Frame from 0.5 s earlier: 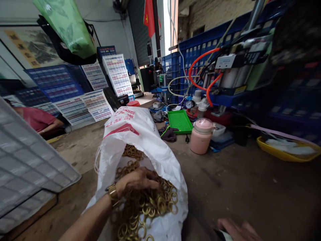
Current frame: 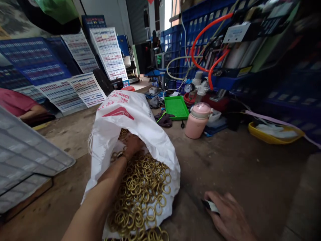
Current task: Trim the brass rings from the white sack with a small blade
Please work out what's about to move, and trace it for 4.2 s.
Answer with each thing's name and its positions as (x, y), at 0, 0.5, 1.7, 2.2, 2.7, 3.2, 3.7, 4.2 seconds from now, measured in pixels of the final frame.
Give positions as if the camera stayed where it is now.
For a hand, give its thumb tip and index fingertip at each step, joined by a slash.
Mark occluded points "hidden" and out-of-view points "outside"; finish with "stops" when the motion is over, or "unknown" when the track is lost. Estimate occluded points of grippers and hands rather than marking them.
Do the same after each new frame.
small blade with white handle: (211, 206) (210, 204) (207, 199) (205, 197) (206, 199) outside outside outside
heap of brass rings: hidden (142, 197) (144, 210) (143, 216) (142, 224) (140, 235) stops
right hand: (212, 207)/(205, 202) (209, 202)/(206, 201) (206, 201)/(206, 200) (206, 201)/(205, 198) (206, 202)/(205, 197) outside outside outside

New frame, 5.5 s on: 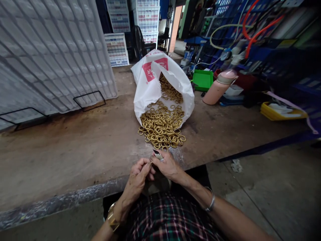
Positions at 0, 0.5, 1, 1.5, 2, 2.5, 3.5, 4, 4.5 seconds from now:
small blade with white handle: (159, 156) (161, 155) (153, 164) (152, 164) (150, 164) (164, 153) (157, 155) (155, 155) (155, 161)
brass ring: (150, 164) (151, 162) (149, 161) (147, 161) (145, 164) (142, 168) hidden hidden hidden
left hand: (152, 162)/(153, 168) (150, 162)/(152, 167) (148, 162)/(149, 164) (147, 162)/(148, 167) (149, 168)/(150, 175) (143, 164)/(143, 165) (148, 163)/(150, 165) (148, 162)/(150, 168) (146, 162)/(148, 167)
right hand: (151, 157)/(153, 161) (154, 154)/(154, 159) (156, 164)/(152, 163) (157, 166)/(152, 162) (156, 164)/(152, 160) (165, 155)/(164, 150) (150, 157)/(153, 165) (149, 156)/(151, 161) (155, 161)/(149, 159)

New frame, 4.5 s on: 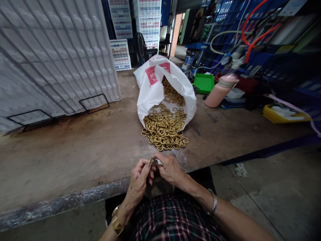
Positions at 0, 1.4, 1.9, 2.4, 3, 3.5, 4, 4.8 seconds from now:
small blade with white handle: (159, 162) (157, 145) (161, 144) (156, 148) (153, 150) (156, 149) (152, 157) (143, 160)
brass ring: hidden (144, 178) (143, 169) hidden hidden hidden hidden hidden
brass ring: (150, 162) (147, 168) (143, 166) hidden hidden hidden hidden hidden
brass ring: hidden hidden (158, 147) (147, 154) (147, 156) (147, 156) (146, 156) (138, 159)
left hand: (150, 163)/(152, 168) (146, 164)/(147, 165) (146, 156)/(145, 157) (147, 152)/(147, 154) (148, 154)/(149, 160) (147, 156)/(148, 161) (144, 156)/(146, 160) (138, 159)/(140, 166)
right hand: (158, 162)/(152, 161) (162, 148)/(157, 142) (157, 143)/(155, 144) (149, 149)/(153, 155) (147, 151)/(152, 156) (148, 149)/(151, 156) (153, 158)/(149, 158) (150, 158)/(146, 156)

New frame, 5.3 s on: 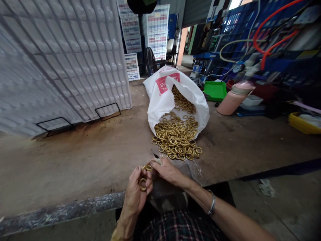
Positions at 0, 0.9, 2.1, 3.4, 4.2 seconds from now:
small blade with white handle: (157, 159) (158, 164) (160, 167) (160, 166) (158, 176)
brass ring: (143, 186) (147, 187) (150, 191) stops
brass ring: (142, 182) (146, 185) (150, 187) stops
brass ring: (148, 167) (148, 173) (151, 176) stops
left hand: (143, 166)/(146, 174) (150, 169)/(150, 172) (153, 176)/(151, 177) stops
right hand: (151, 162)/(152, 170) (151, 167)/(148, 167) (152, 168)/(152, 173) (154, 166)/(160, 176) (162, 174)/(159, 173)

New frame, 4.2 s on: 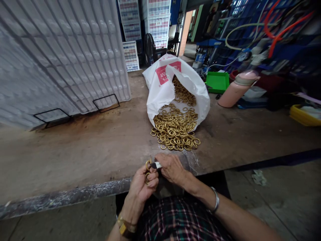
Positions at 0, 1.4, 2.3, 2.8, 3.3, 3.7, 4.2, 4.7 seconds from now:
small blade with white handle: (156, 165) (147, 150) (148, 150) (155, 153) (161, 152) (163, 153) (162, 151) (158, 161)
brass ring: (148, 179) (139, 184) (136, 184) hidden hidden hidden hidden hidden
brass ring: (148, 176) (140, 180) (135, 180) hidden hidden hidden hidden hidden
brass ring: (148, 164) (141, 174) (135, 175) hidden hidden hidden hidden hidden
left hand: (152, 165)/(149, 168) (141, 163)/(142, 167) (139, 163)/(140, 164) (150, 157)/(149, 157) (154, 160)/(153, 160) (156, 159)/(157, 163) (156, 159)/(155, 164) (154, 157)/(154, 163)
right hand: (160, 163)/(157, 163) (155, 149)/(151, 146) (153, 151)/(151, 146) (153, 154)/(149, 153) (155, 154)/(158, 162) (157, 155)/(159, 159) (156, 152)/(156, 158) (161, 162)/(157, 162)

